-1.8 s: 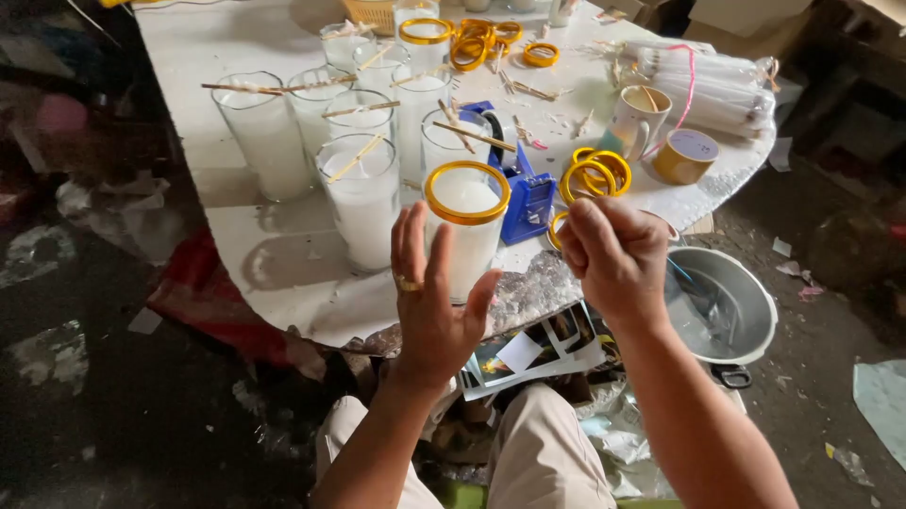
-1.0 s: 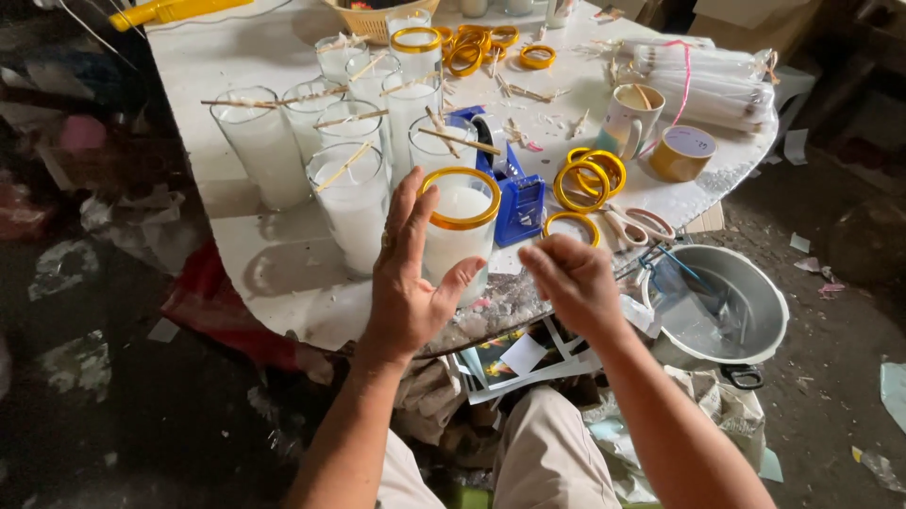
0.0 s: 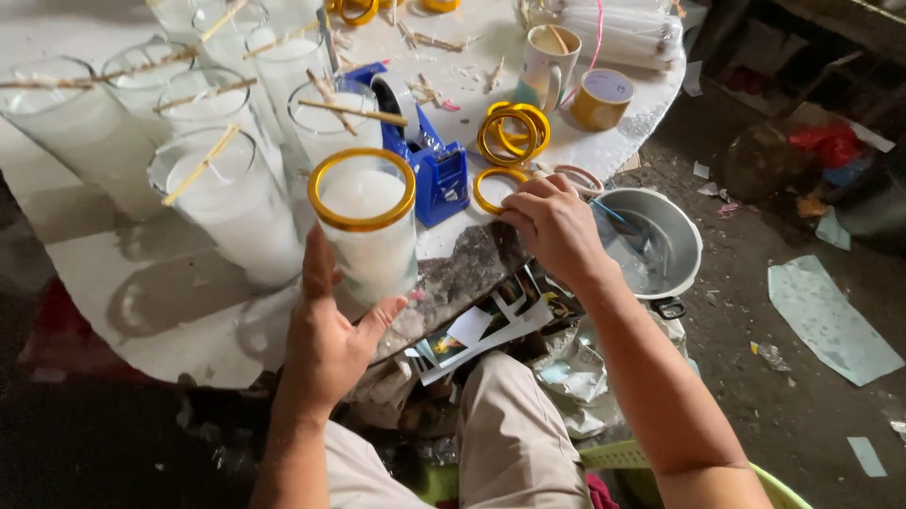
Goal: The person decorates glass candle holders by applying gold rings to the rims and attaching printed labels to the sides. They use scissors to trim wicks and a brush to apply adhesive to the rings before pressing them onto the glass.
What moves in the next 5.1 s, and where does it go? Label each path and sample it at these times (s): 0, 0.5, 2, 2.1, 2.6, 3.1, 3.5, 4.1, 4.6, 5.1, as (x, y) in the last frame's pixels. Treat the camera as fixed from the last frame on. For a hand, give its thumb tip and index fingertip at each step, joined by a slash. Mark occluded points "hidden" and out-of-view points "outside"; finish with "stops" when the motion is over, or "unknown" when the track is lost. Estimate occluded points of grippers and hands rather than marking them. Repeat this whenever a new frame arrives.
printed picture label: (470, 325) (470, 325) (470, 325) (470, 325) (470, 328) (471, 330) (471, 332) (501, 351) (497, 348) (492, 344)
left hand: (402, 303)/(313, 224) (392, 302)/(321, 224) (394, 302)/(321, 244) (395, 299)/(323, 234) (405, 307)/(326, 238) (409, 307)/(325, 240) (406, 302)/(325, 240) (494, 368)/(466, 330) (478, 411)/(467, 411) (388, 317)/(305, 275)
right hand: (501, 213)/(506, 208) (484, 182)/(485, 173) (620, 234)/(627, 229) (589, 272)/(583, 272) (458, 359)/(480, 331) (466, 362)/(477, 333) (474, 349)/(477, 335) (514, 355)/(501, 355) (471, 404)/(465, 378) (503, 321)/(494, 324)

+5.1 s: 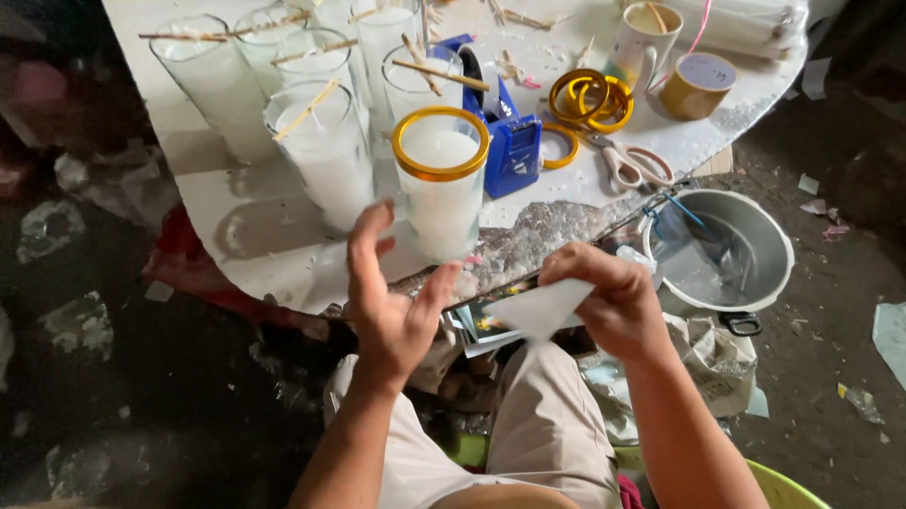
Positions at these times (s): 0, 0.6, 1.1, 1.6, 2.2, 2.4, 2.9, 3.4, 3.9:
glass candle with gold rim: (442, 184) (437, 225) stops
printed picture label: (541, 307) (517, 275) (449, 254) (430, 241) stops
left hand: (449, 264)/(382, 214) (430, 276)/(413, 197) (423, 267)/(398, 238) (408, 236)/(390, 250) (404, 232)/(383, 255) (405, 233)/(384, 258) (401, 225)/(381, 252) (435, 262)/(402, 211) (445, 264)/(405, 192)
right hand: (555, 287)/(546, 288) (561, 266)/(563, 267) (457, 276)/(461, 274) (464, 241)/(472, 247) (462, 235)/(470, 249) (463, 234)/(471, 250) (462, 237)/(473, 254) (487, 226)/(481, 198) (460, 252)/(437, 186)

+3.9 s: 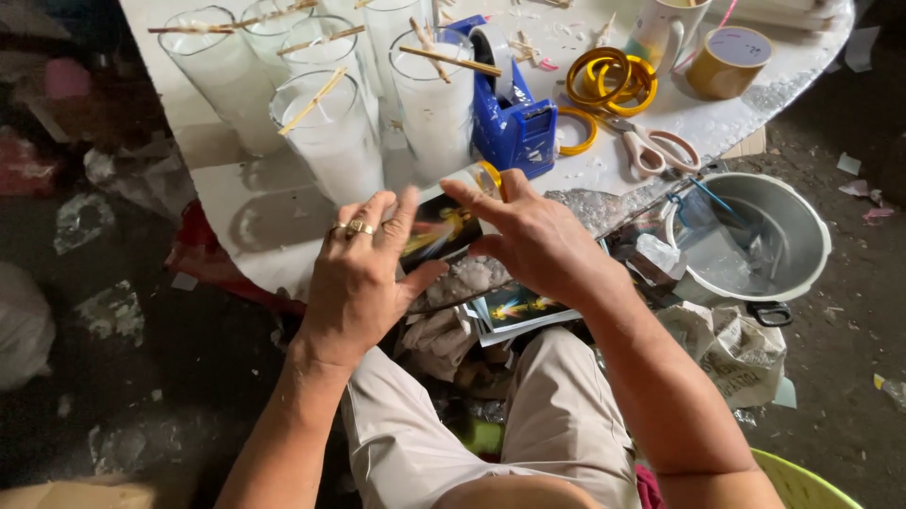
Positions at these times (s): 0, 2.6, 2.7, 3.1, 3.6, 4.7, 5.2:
glass candle with gold rim: (442, 219) (399, 171) (423, 164) (445, 169) (455, 171) (258, 145) (258, 145)
white glass candle: (331, 136) (331, 136) (331, 136) (331, 136) (331, 136) (382, 147) (467, 170)
printed picture label: (440, 229) (426, 215) (455, 213) (467, 213) (478, 215) (298, 168) (298, 168)
wooden wick stick: (313, 100) (313, 100) (313, 100) (313, 100) (313, 100) (372, 99) (464, 133)
left hand: (455, 261)/(413, 187) (418, 249)/(416, 236) (453, 238)/(422, 205) (467, 231)/(413, 156) (479, 235)/(405, 151) (382, 212)/(257, 164) (503, 225)/(411, 140)
right hand: (471, 247)/(446, 180) (492, 193)/(479, 177) (504, 187)/(491, 176) (498, 179)/(484, 165) (496, 175)/(484, 169) (401, 149)/(401, 121) (678, 123)/(676, 101)

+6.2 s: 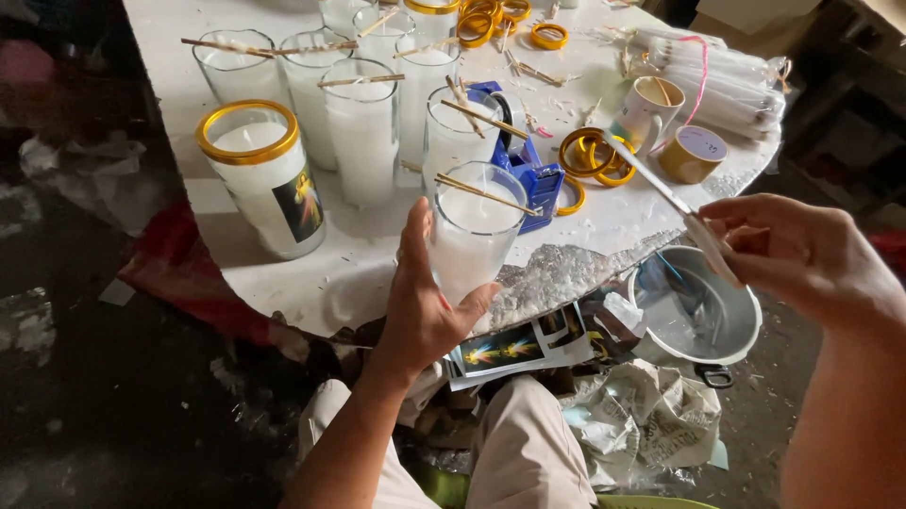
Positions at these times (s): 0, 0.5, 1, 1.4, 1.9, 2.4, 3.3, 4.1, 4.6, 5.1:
white glass candle: (473, 229) (474, 232) (472, 230) (474, 230) (473, 225) (474, 226) (448, 229) (454, 231) (461, 242) (451, 241)
scissors with pale handles: (687, 219) (611, 231) (582, 237) (574, 218) (548, 245) (549, 255) (643, 217) (654, 221) stops
gold ring: (565, 195) (565, 195) (565, 195) (565, 195) (565, 195) (565, 195) (565, 195) (532, 186) (491, 175) (456, 197)
wooden wick stick: (486, 195) (484, 196) (489, 177) (485, 169) hidden hidden hidden hidden hidden hidden
left hand: (495, 292)/(420, 207) (499, 293)/(432, 215) (496, 290)/(429, 216) (494, 291)/(429, 215) (497, 290)/(431, 214) (499, 288)/(431, 217) (470, 286)/(414, 207) (481, 289)/(416, 200) (488, 250)/(402, 159) (480, 250)/(428, 167)
right hand: (717, 269)/(699, 222) (666, 275)/(632, 246) (622, 285)/(593, 233) (617, 252)/(588, 214) (597, 296)/(586, 241) (626, 286)/(598, 253) (646, 237)/(652, 229) (559, 208)/(561, 200) (519, 204)/(508, 200) (481, 224)/(465, 232)

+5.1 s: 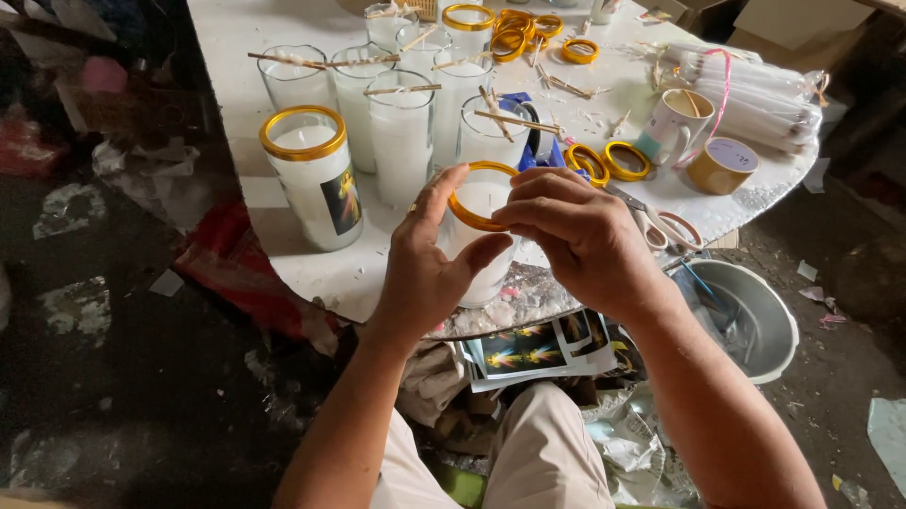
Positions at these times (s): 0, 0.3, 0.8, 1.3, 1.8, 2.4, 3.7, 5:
left hand: (506, 244)/(461, 167) (502, 246)/(467, 169) (481, 240)/(462, 148) (481, 237)/(457, 156) (622, 327)/(613, 280) (606, 224)/(616, 230) (529, 274)/(531, 273) (527, 207)/(452, 145)
right hand: (508, 218)/(494, 225) (518, 217)/(503, 214) (512, 219)/(519, 181) (519, 210)/(527, 171) (571, 153)/(571, 145) (693, 299)/(704, 280) (593, 284)/(586, 242) (589, 287)/(585, 254)

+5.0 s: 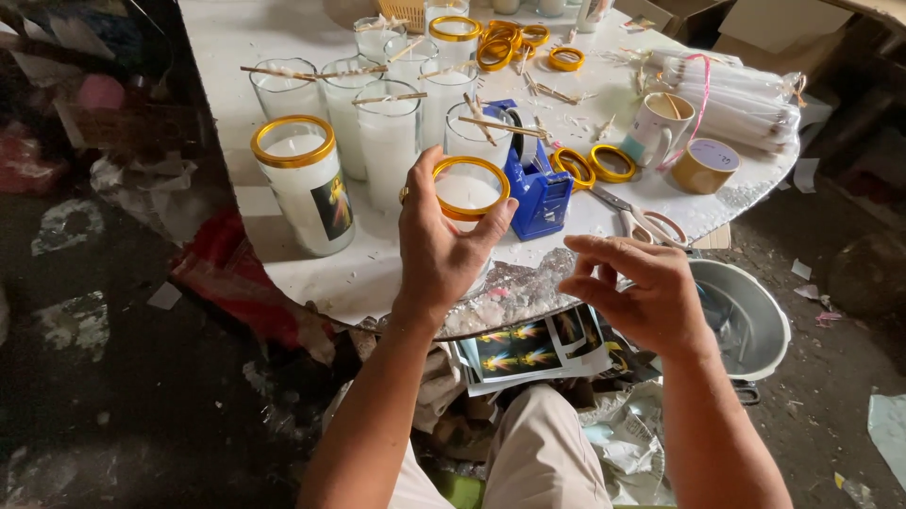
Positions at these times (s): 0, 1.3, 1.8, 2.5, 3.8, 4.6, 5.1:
white glass candle: (467, 223) (467, 259) (470, 262) (463, 246) stops
gold ring: (469, 187) (477, 220) (477, 226) (467, 206) stops
left hand: (509, 206)/(437, 148) (501, 294)/(479, 176) (496, 284)/(485, 183) (470, 285)/(447, 168) (584, 260)/(579, 212) (588, 312)/(576, 265) (558, 292)/(553, 264)
right hand: (571, 281)/(565, 249) (483, 255)/(475, 246) (538, 247)/(543, 246) (518, 219)/(511, 183) (695, 316)/(731, 290) (566, 206)/(558, 181) (565, 274)/(563, 230)

